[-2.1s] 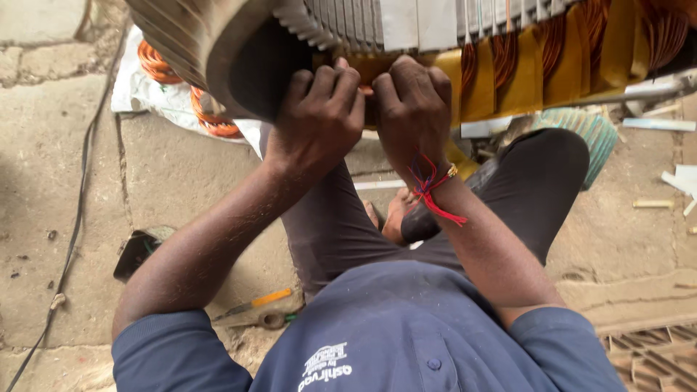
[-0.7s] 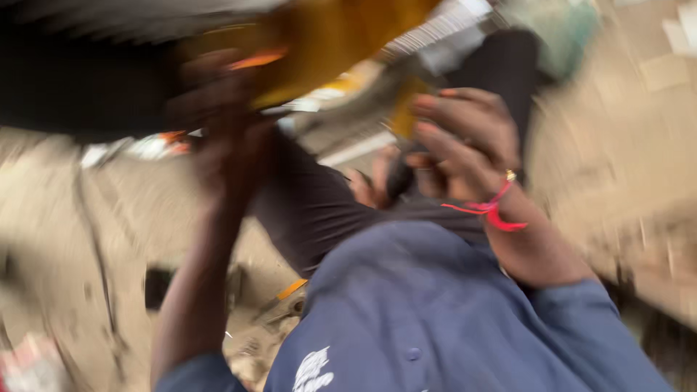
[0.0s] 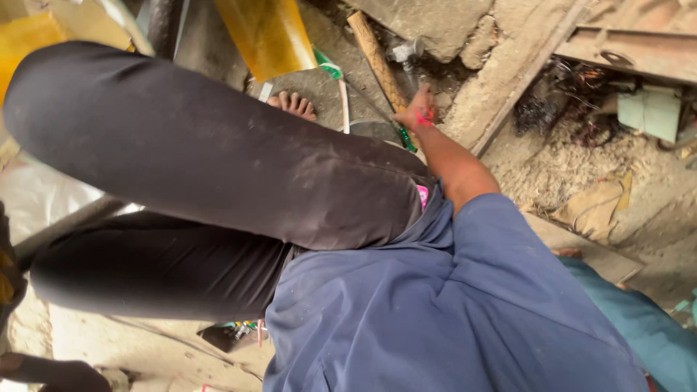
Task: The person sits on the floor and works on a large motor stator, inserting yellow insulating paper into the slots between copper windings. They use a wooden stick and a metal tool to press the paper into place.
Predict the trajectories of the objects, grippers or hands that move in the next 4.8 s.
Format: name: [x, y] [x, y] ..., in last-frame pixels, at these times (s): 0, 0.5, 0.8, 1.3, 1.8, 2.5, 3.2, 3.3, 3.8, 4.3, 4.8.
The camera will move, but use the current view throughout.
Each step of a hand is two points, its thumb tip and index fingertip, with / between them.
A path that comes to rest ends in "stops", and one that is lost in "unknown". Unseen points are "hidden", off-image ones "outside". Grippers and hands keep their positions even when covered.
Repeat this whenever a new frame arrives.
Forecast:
wooden stick: [379, 68] [413, 58] [199, 155] outside outside [0, 200] [10, 211] outside outside outside outside
metal hammer: [411, 68] [438, 58] [287, 99] outside hidden hidden outside outside outside outside outside
left hand: [188, 244]/[166, 214] [253, 237]/[208, 203] [165, 352]/[146, 271] outside outside outside outside/[6, 270] outside outside outside outside
right hand: [392, 113]/[418, 91] [410, 118]/[427, 83] [309, 182]/[310, 140] outside unknown

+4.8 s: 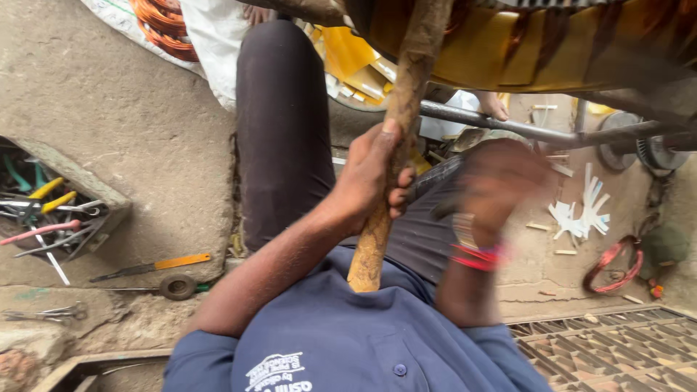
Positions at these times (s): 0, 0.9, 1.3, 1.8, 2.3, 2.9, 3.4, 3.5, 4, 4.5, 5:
wooden stick: [400, 133] [366, 113] [380, 121] [383, 135] [375, 142] [392, 133] [561, 224] [566, 275] [480, 276] hidden hidden
metal hammer: [566, 147] [564, 122] [607, 197] [609, 197] [486, 97] [485, 109] [576, 266] [593, 299] [487, 286] hidden hidden
left hand: [388, 115]/[409, 139] [365, 113]/[386, 130] [372, 117]/[391, 136] [368, 115]/[398, 140] [358, 109]/[397, 134] [383, 112]/[404, 157] [534, 249]/[556, 202] [537, 255]/[562, 226] [408, 46]/[408, 40] [489, 42]/outside [491, 25]/outside
right hand: [522, 143]/[558, 118] [496, 142]/[564, 119] [616, 198]/[679, 198] [632, 200]/[678, 195] [459, 129]/[509, 93] [457, 144]/[480, 106] [521, 266]/[562, 247] [536, 280]/[567, 273] [466, 257]/[472, 255] [534, 251]/[531, 249] [518, 1]/outside

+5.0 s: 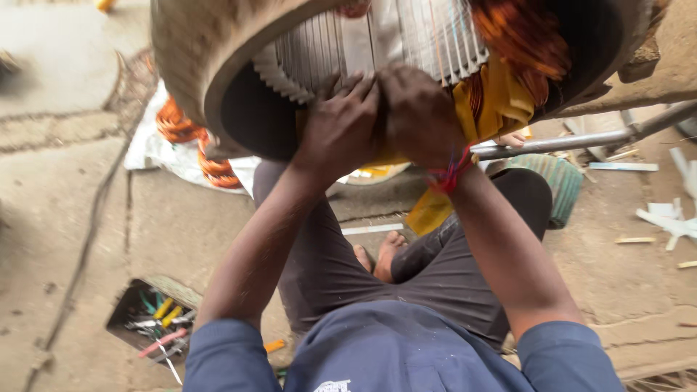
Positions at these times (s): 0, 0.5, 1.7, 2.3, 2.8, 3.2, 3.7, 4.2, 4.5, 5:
copper wire coil: [347, 123] [347, 123] [362, 133] [329, 100] [326, 121] [318, 125] [308, 116] [311, 123] stops
left hand: [382, 110]/[376, 75] [359, 13]/[358, 10] [361, 72]/[355, 67] [369, 111]/[363, 110] [376, 124]/[371, 136] [363, 121]/[356, 117] [364, 115]/[352, 108] [367, 117]/[357, 115] stops
right hand: [380, 97]/[377, 66] [394, 121]/[388, 87] [395, 128]/[397, 100] [406, 117]/[404, 110] [418, 112]/[409, 98] [417, 97]/[407, 83] [392, 117]/[387, 94] [387, 119]/[380, 92] stops

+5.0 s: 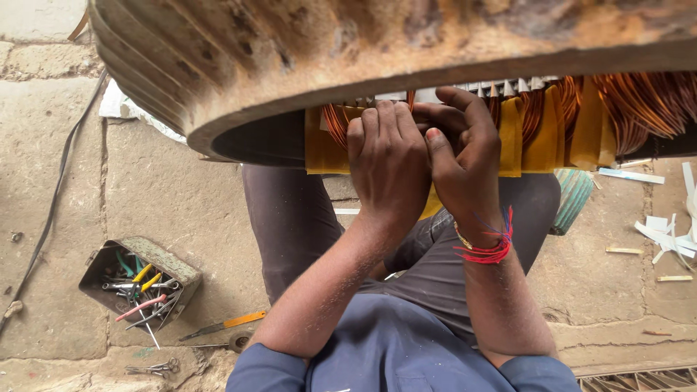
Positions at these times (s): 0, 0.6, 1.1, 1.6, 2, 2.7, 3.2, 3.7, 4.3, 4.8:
copper wire coil: [339, 128] hidden hidden hidden [338, 142] [336, 112] [347, 105] [340, 112] stops
left hand: [415, 126]/[401, 110] [424, 161]/[424, 157] [424, 185]/[429, 180] [424, 144]/[421, 132] [421, 132]/[406, 138] [407, 112]/[396, 105] [411, 118]/[405, 115] [409, 114]/[398, 104] stops
right hand: [434, 132]/[439, 93] [451, 155]/[448, 144] [447, 163]/[448, 152] [441, 159]/[438, 166] [431, 140]/[430, 128] [431, 127]/[436, 85] [434, 127]/[443, 85] stops

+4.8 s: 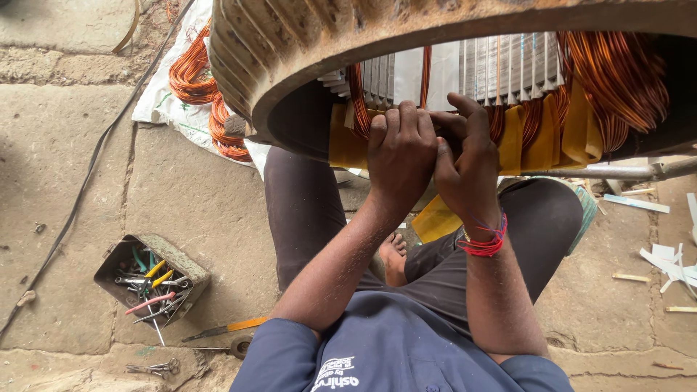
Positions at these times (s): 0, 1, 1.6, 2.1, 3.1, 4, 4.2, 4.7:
copper wire coil: [363, 122] [357, 123] [360, 122] [358, 113] [373, 115] [371, 120] [377, 121] [377, 110]
left hand: [419, 126]/[410, 118] [421, 135]/[406, 129] [421, 136]/[407, 130] [420, 135]/[405, 129] [429, 132]/[422, 121] [418, 123]/[408, 111] [415, 122]/[403, 108] [409, 126]/[398, 104]
right hand: [442, 139]/[453, 97] [436, 141]/[440, 99] [433, 141]/[437, 105] [428, 139]/[432, 102] [446, 141]/[444, 101] [433, 132]/[442, 91] [432, 133]/[442, 91] [436, 127]/[453, 88]

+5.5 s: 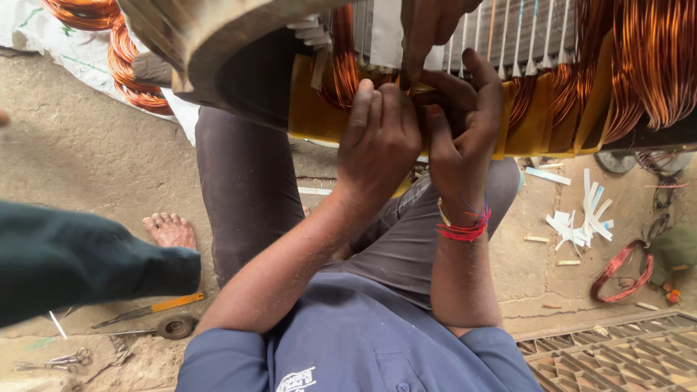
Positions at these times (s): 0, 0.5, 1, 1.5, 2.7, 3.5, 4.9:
left hand: [400, 109]/[392, 92] [411, 104]/[399, 98] [403, 102]/[394, 84] [410, 110]/[398, 83] [402, 128]/[403, 95] [404, 122]/[410, 89] [409, 112]/[414, 91]
right hand: [434, 107]/[468, 60] [430, 113]/[455, 65] [425, 126]/[436, 83] [427, 127]/[433, 85] [397, 135]/[415, 91] [399, 136]/[418, 94] [408, 131]/[422, 90]

